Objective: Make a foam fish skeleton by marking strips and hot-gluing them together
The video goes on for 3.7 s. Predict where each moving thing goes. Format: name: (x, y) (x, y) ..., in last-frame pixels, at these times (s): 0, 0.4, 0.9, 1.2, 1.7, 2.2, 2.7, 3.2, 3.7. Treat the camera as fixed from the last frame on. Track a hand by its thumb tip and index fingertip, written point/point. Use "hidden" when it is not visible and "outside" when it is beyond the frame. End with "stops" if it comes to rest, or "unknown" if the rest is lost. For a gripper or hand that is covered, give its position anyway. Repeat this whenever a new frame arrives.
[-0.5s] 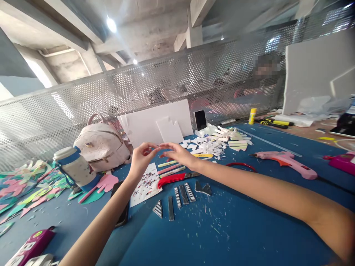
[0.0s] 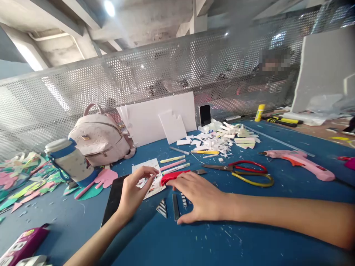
triangular foam fish head: (162, 208) (162, 208) (162, 208) (162, 208) (162, 208) (162, 208) (174, 206) (186, 202) (186, 205)
foam strip with one black side: (176, 207) (172, 206) (173, 207) (173, 207) (173, 207) (173, 207) (179, 205) (192, 202) (193, 206)
foam strip with one striped side: (184, 200) (184, 200) (180, 201) (181, 204) (181, 205) (181, 205) (185, 203) (198, 200) (200, 208)
foam strip with one black side: (190, 195) (190, 195) (190, 195) (190, 195) (190, 195) (192, 196) (199, 198) (206, 198) hidden
foam strip with one striped side: (197, 191) (197, 191) (197, 191) (197, 191) (197, 191) (197, 191) (204, 193) (212, 193) hidden
left hand: (154, 176)/(155, 177) (153, 184)/(155, 184) (153, 185)/(155, 185) (155, 188)/(155, 189) (157, 195)/(158, 196) (159, 211)/(163, 184) (168, 208)/(173, 180) (182, 205)/(186, 179) (169, 190)/(171, 191)
right hand: (178, 225)/(166, 186) (173, 221)/(163, 185) (181, 217)/(171, 186) (185, 219)/(174, 183) (192, 213)/(180, 185) (195, 212)/(182, 186) (204, 215)/(189, 187) (209, 219)/(192, 187) (190, 221)/(178, 194)

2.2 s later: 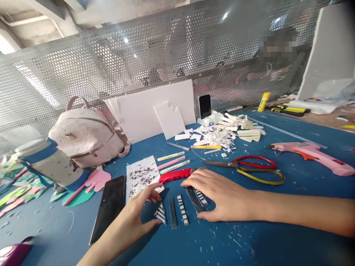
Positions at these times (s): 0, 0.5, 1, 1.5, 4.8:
triangular foam fish head: (161, 214) (174, 211) (188, 206) (188, 211) (185, 213)
foam strip with one black side: (173, 213) (181, 210) (195, 206) (196, 211) (193, 214)
foam strip with one striped side: (183, 210) (186, 208) (201, 205) (204, 213) hidden
foam strip with one black side: (195, 200) (203, 203) (212, 203) hidden hidden
foam strip with one striped side: (202, 197) (209, 197) (219, 198) hidden hidden
left hand: (157, 218)/(161, 187) (168, 214)/(172, 182) (183, 211)/(187, 180) (168, 196)/(170, 196) unknown
right hand: (199, 219)/(183, 188) (209, 222)/(191, 190) (215, 227)/(195, 190) (194, 230)/(179, 198) (200, 232)/(172, 198)

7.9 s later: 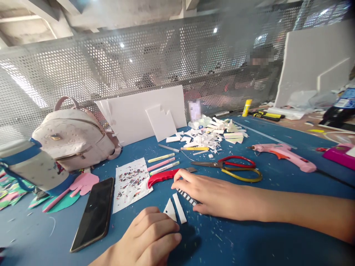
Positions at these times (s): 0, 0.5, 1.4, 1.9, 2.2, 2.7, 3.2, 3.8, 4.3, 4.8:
foam strip with one striped side: (187, 197) (192, 208) (190, 213) (187, 215) (187, 212) (186, 206) stops
foam strip with one striped side: hidden hidden hidden hidden hidden hidden (204, 200) (204, 200) (204, 200) (198, 194)
left hand: (168, 247)/(180, 240) (168, 247)/(180, 240) (167, 245)/(180, 236) (168, 245)/(180, 237) (156, 225)/(170, 215) (156, 203)/(163, 192) stops
right hand: (200, 208)/(175, 195) (199, 224)/(191, 209) (192, 234)/(184, 207) (191, 235)/(180, 206) (194, 228)/(180, 203) (196, 223)/(178, 192) (206, 217)/(193, 193) (194, 224)/(181, 191) (202, 219)/(181, 190) (207, 206)/(189, 182)

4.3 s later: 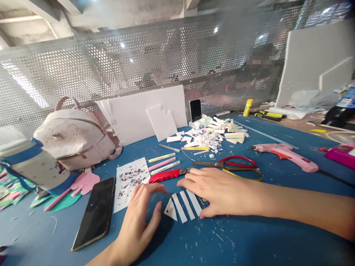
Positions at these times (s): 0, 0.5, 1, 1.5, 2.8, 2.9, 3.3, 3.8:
foam strip with one striped side: (204, 200) (199, 194) (207, 199) (207, 195) (202, 200) stops
right hand: (202, 219)/(182, 190) (208, 206)/(190, 182) (215, 210)/(192, 183) (219, 203)/(203, 187) (212, 214)/(190, 185) (215, 206)/(195, 182) (213, 189)/(205, 182) (210, 188)/(203, 180)

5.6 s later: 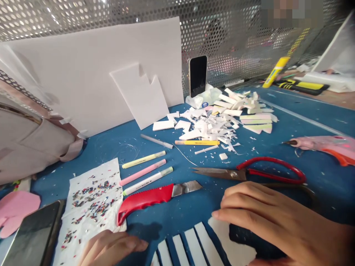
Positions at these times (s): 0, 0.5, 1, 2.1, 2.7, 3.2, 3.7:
thin clear line: (111, 150) (111, 150) hidden hidden (114, 140) (127, 138) (131, 134)
right hand: (247, 261)/(218, 218) outside/(218, 221) (250, 262)/(226, 234) (224, 226)/(208, 229) (94, 140)/(98, 129) unknown

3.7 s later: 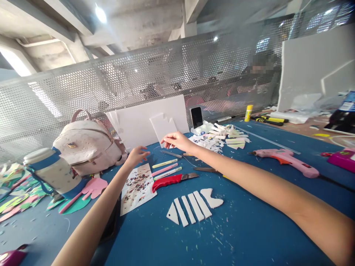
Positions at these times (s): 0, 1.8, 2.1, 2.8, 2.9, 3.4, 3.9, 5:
thin clear line: (156, 150) (176, 130) (180, 125) (146, 152) (151, 142) (157, 151) (156, 154) (155, 152)
left hand: (150, 151)/(149, 150) (126, 137)/(126, 138) (128, 140)/(126, 141) (141, 133)/(142, 134) (149, 135)/(150, 136) (143, 136)/(143, 135) unknown

